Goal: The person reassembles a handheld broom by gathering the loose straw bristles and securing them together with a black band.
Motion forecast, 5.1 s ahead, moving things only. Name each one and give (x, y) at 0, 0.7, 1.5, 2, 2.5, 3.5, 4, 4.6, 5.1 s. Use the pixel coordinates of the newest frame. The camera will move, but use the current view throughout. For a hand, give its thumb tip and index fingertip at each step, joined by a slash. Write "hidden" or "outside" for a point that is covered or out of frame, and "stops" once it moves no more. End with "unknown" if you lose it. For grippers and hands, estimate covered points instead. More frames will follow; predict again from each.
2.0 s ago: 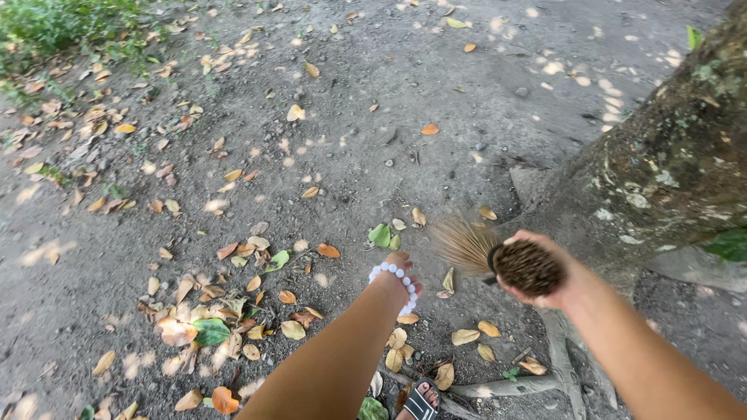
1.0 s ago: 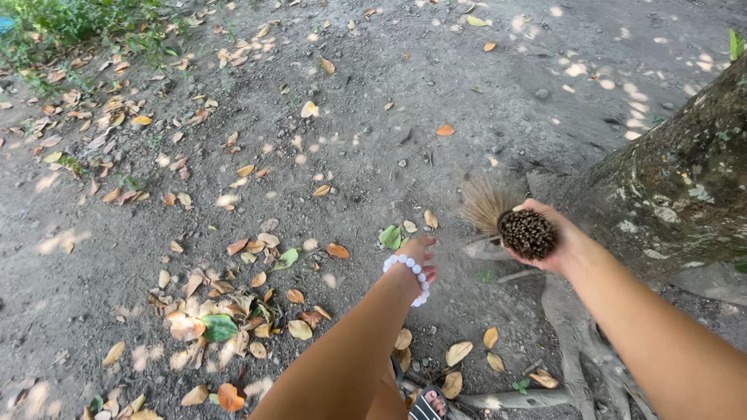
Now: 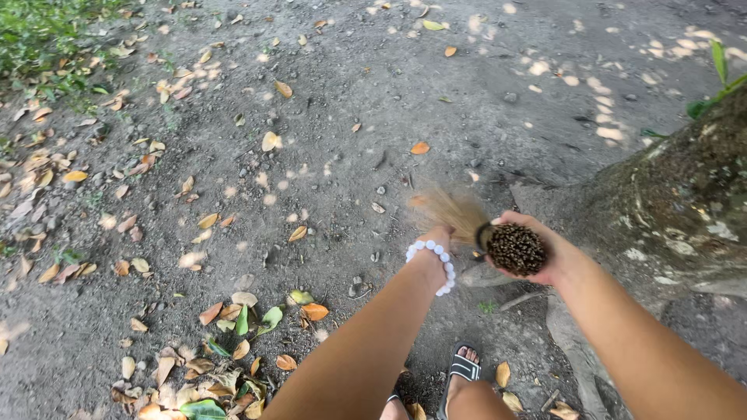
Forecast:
straw hand broom with black band: (486, 237) (461, 217) (361, 234) (411, 164) (510, 126) (476, 80) (401, 93) (311, 103) (278, 51)
left hand: (442, 232)/(442, 241) (444, 205)/(443, 218) (339, 223)/(346, 230) (397, 163)/(402, 171) (429, 124)/(431, 131) (410, 113)/(413, 124) (390, 96)/(392, 109) (291, 111)/(295, 124) (266, 115)/(271, 130)
right hand: (504, 218)/(493, 233) (512, 181)/(489, 207) (369, 205)/(362, 227) (421, 151)/(416, 165) (506, 112)/(504, 122) (472, 68)/(470, 83) (419, 58)/(413, 77) (306, 73)/(307, 84) (283, 33)/(285, 51)

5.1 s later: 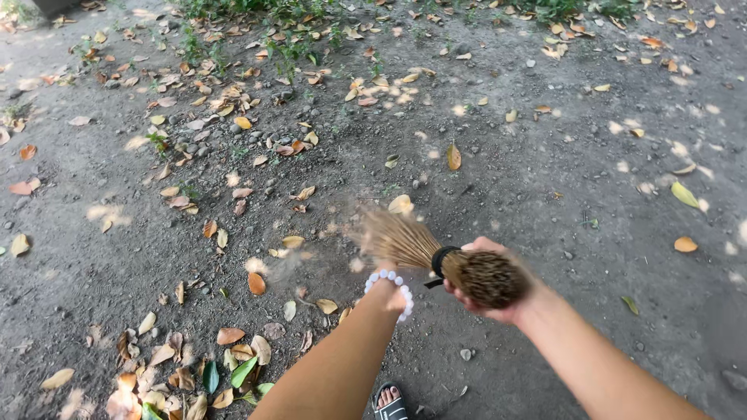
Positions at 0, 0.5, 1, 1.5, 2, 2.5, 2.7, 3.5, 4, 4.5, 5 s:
straw hand broom with black band: (445, 261) (355, 259) (505, 168) (445, 178) (513, 104) (480, 98) (466, 90) (443, 73) (503, 9) (561, 14) outside
left hand: (392, 257)/(385, 272) (327, 253)/(323, 275) (426, 205)/(434, 213) (414, 170)/(443, 180) (472, 109)/(466, 130) (438, 115)/(439, 128) (449, 96)/(447, 108) (427, 78)/(404, 96) (486, 23)/(473, 34) (492, 41)/(489, 52) (523, 28)/(524, 33)
right hand: (467, 247)/(454, 266) (385, 235)/(367, 251) (503, 158)/(497, 167) (476, 146)/(462, 167) (520, 98)/(513, 105) (485, 88)/(485, 102) (499, 51)/(491, 72) (463, 37)/(460, 54) (507, 3)/(503, 23) (557, 4)/(554, 12) outside/(573, 5)

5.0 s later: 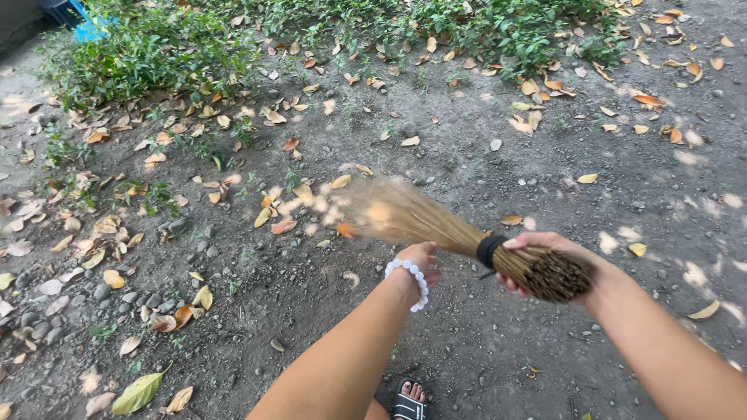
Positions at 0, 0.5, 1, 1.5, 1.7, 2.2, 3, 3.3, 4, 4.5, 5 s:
straw hand broom with black band: (479, 245) (413, 230) (358, 192) (330, 249) (334, 222) (283, 269) (387, 108) (346, 153) (296, 99) (240, 163) (255, 77)
left hand: (428, 246)/(432, 249) (385, 248)/(390, 253) (334, 228)/(337, 234) (306, 234)/(306, 240) (301, 229)/(300, 235) (273, 259)/(277, 268) (302, 167)/(309, 176) (302, 180)/(308, 188) (272, 155)/(284, 159) (217, 169)/(222, 184) (238, 119)/(228, 143)
right hand: (507, 247)/(497, 263) (419, 225)/(422, 236) (374, 189)/(377, 209) (340, 227)/(345, 244) (347, 206)/(352, 226) (274, 256)/(282, 269) (381, 100)/(385, 111) (345, 151)/(355, 163) (297, 90)/(301, 103) (240, 136)/(252, 156) (270, 60)/(272, 86)

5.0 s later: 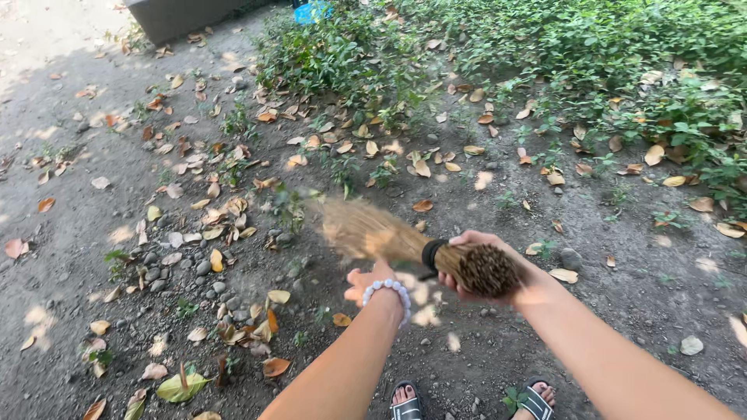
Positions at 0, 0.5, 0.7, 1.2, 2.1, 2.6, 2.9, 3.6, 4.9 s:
straw hand broom with black band: (426, 250) (532, 224) (580, 202) (709, 204) (738, 169) (583, 159) (631, 143) (653, 138) outside
left hand: (382, 259)/(358, 272) (488, 243)/(487, 254) (526, 229)/(530, 240) (587, 227)/(588, 239) (630, 175)/(625, 198) (580, 154)/(585, 168) (621, 145)/(626, 155) (644, 131)/(647, 143) (742, 27)/(741, 50)
right hand: (458, 244)/(441, 266) (545, 198)/(526, 211) (598, 170)/(575, 179) (737, 188)/(710, 184) (723, 158)/(713, 165) (615, 129)/(601, 140) (648, 108)/(629, 112) (676, 104)/(661, 106) outside

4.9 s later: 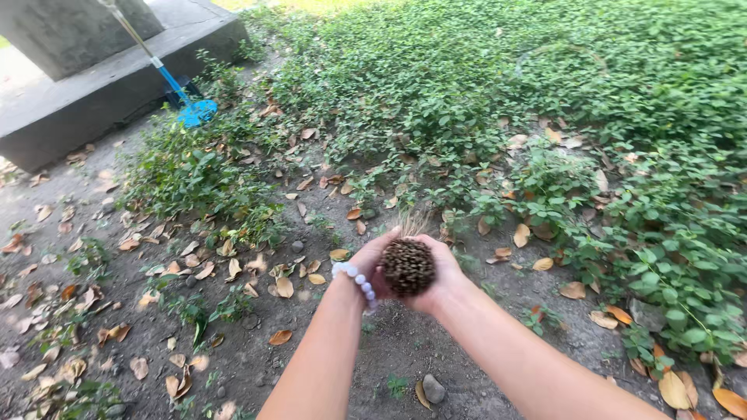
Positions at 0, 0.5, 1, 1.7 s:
straw hand broom with black band: (409, 260) (440, 271) (354, 230) (363, 205)
left hand: (401, 229)/(414, 250) (423, 235)/(428, 253) (359, 207)/(365, 221) (368, 194)/(374, 206)
right hand: (409, 237)/(397, 242) (426, 237)/(397, 231) (355, 210)/(338, 211) (367, 191)/(355, 192)

